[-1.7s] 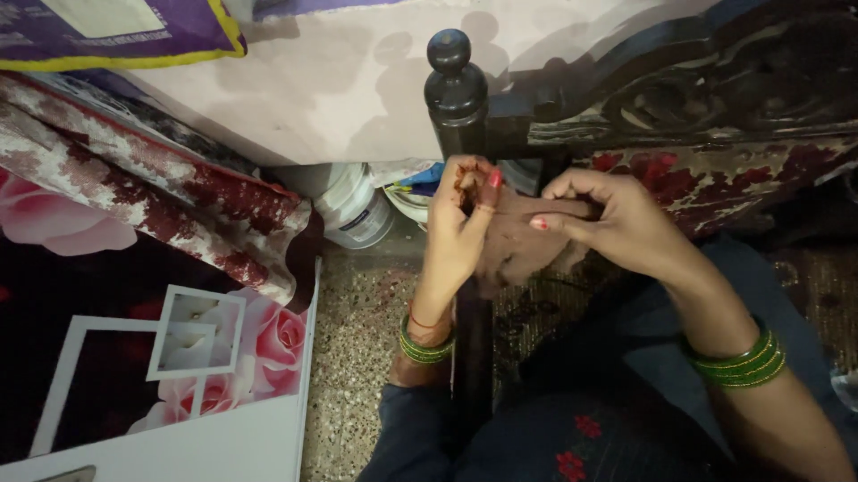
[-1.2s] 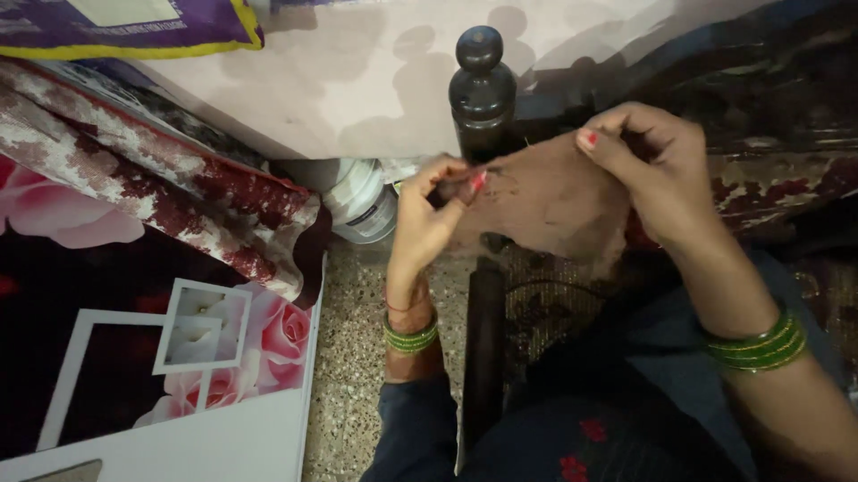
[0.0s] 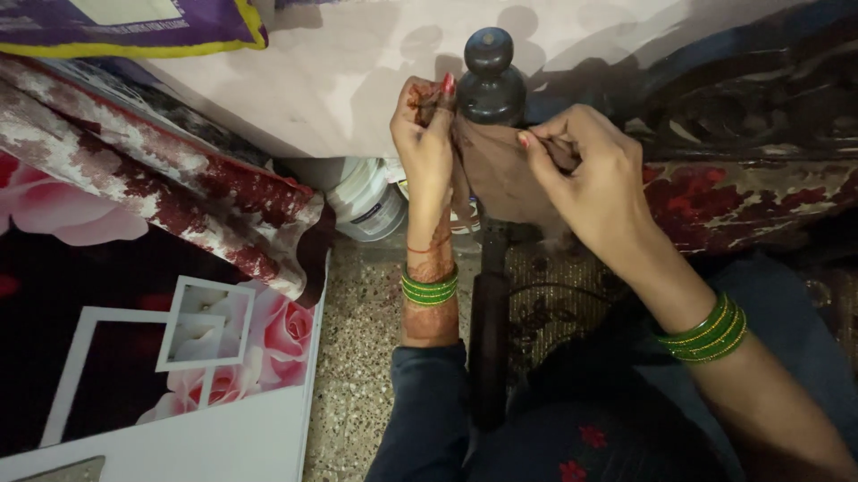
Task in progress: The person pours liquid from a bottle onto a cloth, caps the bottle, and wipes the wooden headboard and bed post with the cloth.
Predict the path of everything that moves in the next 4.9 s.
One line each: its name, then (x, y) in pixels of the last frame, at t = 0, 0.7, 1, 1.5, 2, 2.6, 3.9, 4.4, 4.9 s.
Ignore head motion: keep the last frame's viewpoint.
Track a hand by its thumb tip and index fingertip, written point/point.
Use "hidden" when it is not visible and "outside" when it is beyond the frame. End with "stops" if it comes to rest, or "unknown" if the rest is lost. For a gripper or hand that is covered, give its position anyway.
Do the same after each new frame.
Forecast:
brown cloth: (503, 177) (493, 166) (511, 164) (536, 148) (510, 154) (492, 152) (542, 260) (540, 289) (511, 260)
left hand: (449, 93)/(447, 106) (415, 102)/(417, 117) (429, 145)/(426, 170) (486, 166)/(477, 183) (441, 97)/(437, 113) (451, 24)/(447, 37) (489, 234)/(501, 238) (503, 264)/(502, 255) (465, 235)/(460, 227)
right hand: (527, 137)/(547, 138) (536, 116)/(549, 109) (545, 78)/(553, 70) (517, 37)/(522, 24) (556, 83)/(576, 89) (508, 120)/(529, 119) (569, 238)/(579, 209) (576, 275)/(571, 266) (549, 248)/(550, 236)

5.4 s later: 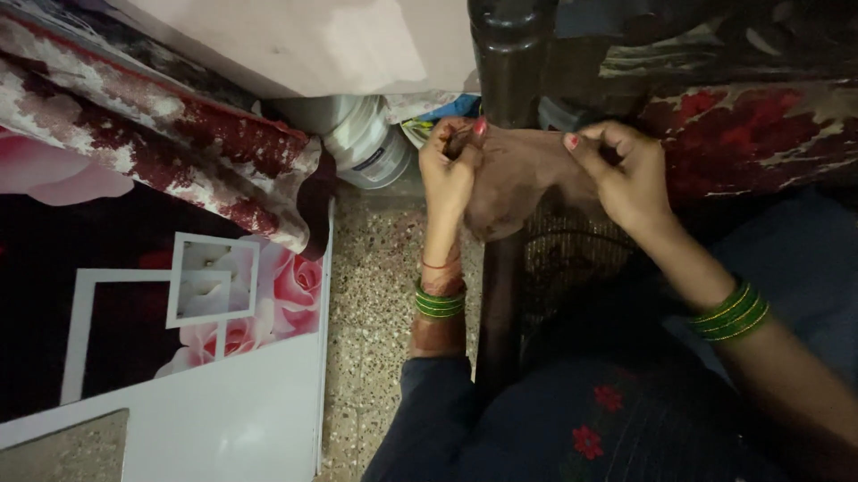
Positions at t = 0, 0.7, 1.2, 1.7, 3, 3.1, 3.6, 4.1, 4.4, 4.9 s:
brown cloth: (520, 174) (509, 147) (506, 152) (504, 138) (578, 227) (587, 229) (571, 203) (542, 200) (469, 156) (496, 137)
left hand: (478, 129)/(476, 134) (465, 87)/(463, 91) (471, 136)/(468, 144) (468, 59)/(466, 61) (570, 194)/(573, 179) (559, 183)/(562, 169) (542, 190)/(581, 176) (513, 200)/(521, 185) (475, 170)/(451, 150) (495, 150)/(482, 128)
right hand: (571, 139)/(571, 143) (541, 121)/(545, 119) (547, 95)/(554, 91) (519, 128)/(527, 126) (587, 225)/(586, 204) (624, 219)/(622, 194) (643, 229)/(607, 186) (628, 55)/outside (619, 46)/outside (618, 39)/outside

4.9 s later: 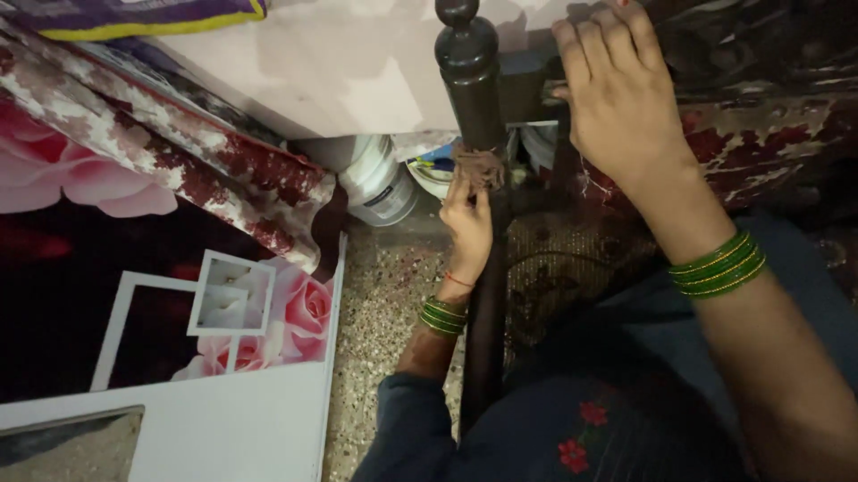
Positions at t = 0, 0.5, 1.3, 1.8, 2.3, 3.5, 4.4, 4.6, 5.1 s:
left hand: (478, 179)/(466, 159) (469, 185)/(455, 163) (474, 187)/(452, 161) (510, 154)/(487, 135) (493, 171)/(489, 117) (505, 161)/(491, 127) (497, 178)/(488, 131) (520, 167)/(478, 132) (498, 184)/(490, 134)
right hand: (559, 83)/(569, 22) (553, 89)/(563, 31) (562, 88)/(572, 28) (582, 83)/(589, 25) (589, 82)/(587, 22) (595, 76)/(599, 18) (589, 76)/(591, 22) (586, 79)/(587, 21) (578, 80)/(588, 20)

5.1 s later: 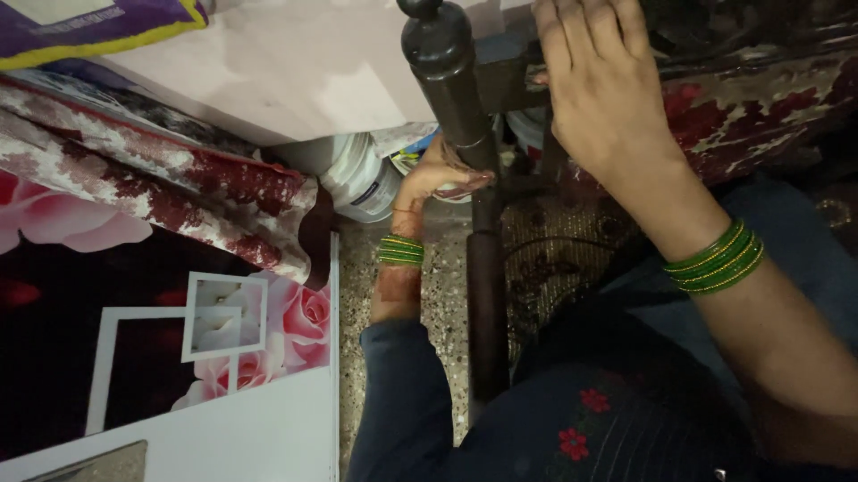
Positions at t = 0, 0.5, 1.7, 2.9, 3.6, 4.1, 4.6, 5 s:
brown cloth: (456, 158) (467, 163) (454, 156) (493, 219) (500, 238) (509, 223) (522, 209) (509, 220)
left hand: (482, 175)/(468, 124) (501, 162)/(457, 125) (484, 171)/(467, 122) (487, 244)/(491, 197) (476, 228)/(485, 217) (480, 206)/(477, 198) (461, 224)/(458, 206) (486, 212)/(502, 193)
right hand: (550, 64)/outside (552, 64)/(551, 3) (553, 65)/(556, 2) (502, 283)/(502, 240) (522, 222)/(519, 224) (527, 220)/(524, 209) (581, 169)/(576, 180) (531, 233)/(526, 178)

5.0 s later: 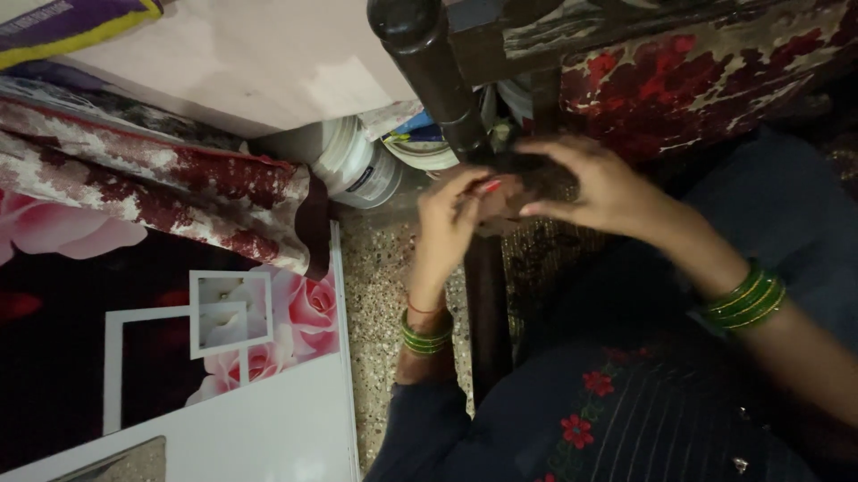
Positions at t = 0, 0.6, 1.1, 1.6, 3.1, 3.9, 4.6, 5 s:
brown cloth: (501, 201) (547, 188) (491, 206) (487, 179) (478, 180) (471, 167) (476, 224) (520, 195)
left hand: (478, 194)/(492, 174) (493, 207)/(491, 170) (467, 185)/(465, 186) (452, 176)/(449, 173) (433, 163)/(430, 169) (441, 104)/(434, 102) (432, 210)/(431, 209) (439, 191)/(429, 168)
right hand: (523, 212)/(515, 155) (570, 155)/(559, 152) (516, 215)/(521, 212) (512, 137)/(514, 120) (506, 135)/(507, 129) (481, 154)/(495, 152) (526, 235)/(526, 227) (551, 178)/(546, 174)

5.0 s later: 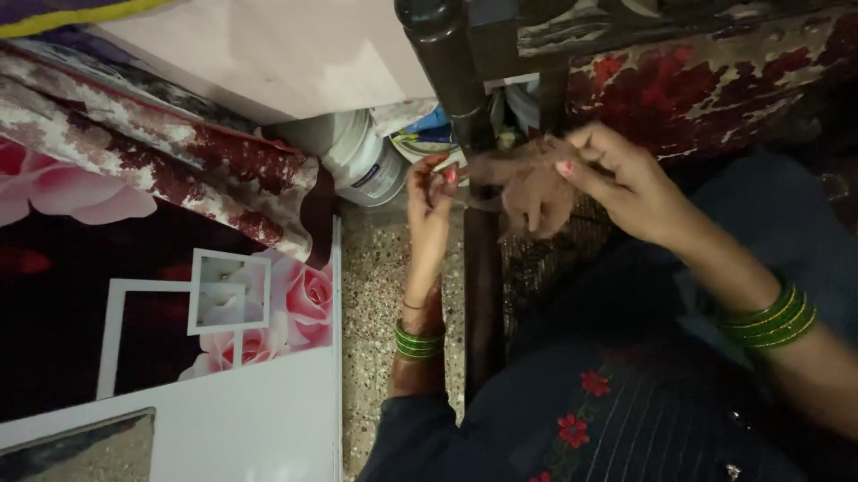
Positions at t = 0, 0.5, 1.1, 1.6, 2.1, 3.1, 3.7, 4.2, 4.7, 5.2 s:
brown cloth: (530, 187) (525, 219) (483, 191) (495, 187) (471, 185) (532, 197) (497, 158) (510, 146) (504, 160) (515, 154)
left hand: (450, 181)/(441, 160) (495, 207)/(509, 195) (470, 173)/(454, 153) (512, 156)/(495, 138) (482, 186)/(472, 161) (691, 176)/(688, 150) (418, 132)/(442, 103) (418, 134)/(427, 110) (417, 133)/(426, 112) (420, 138)/(434, 118)
right hand: (561, 169)/(557, 167) (551, 242)/(548, 221) (565, 246)/(558, 222) (555, 250)/(550, 225) (555, 256)/(548, 228) (559, 200)/(552, 179) (500, 179)/(491, 161) (511, 182)/(507, 157) (501, 183)/(490, 160) (530, 177)/(522, 156)

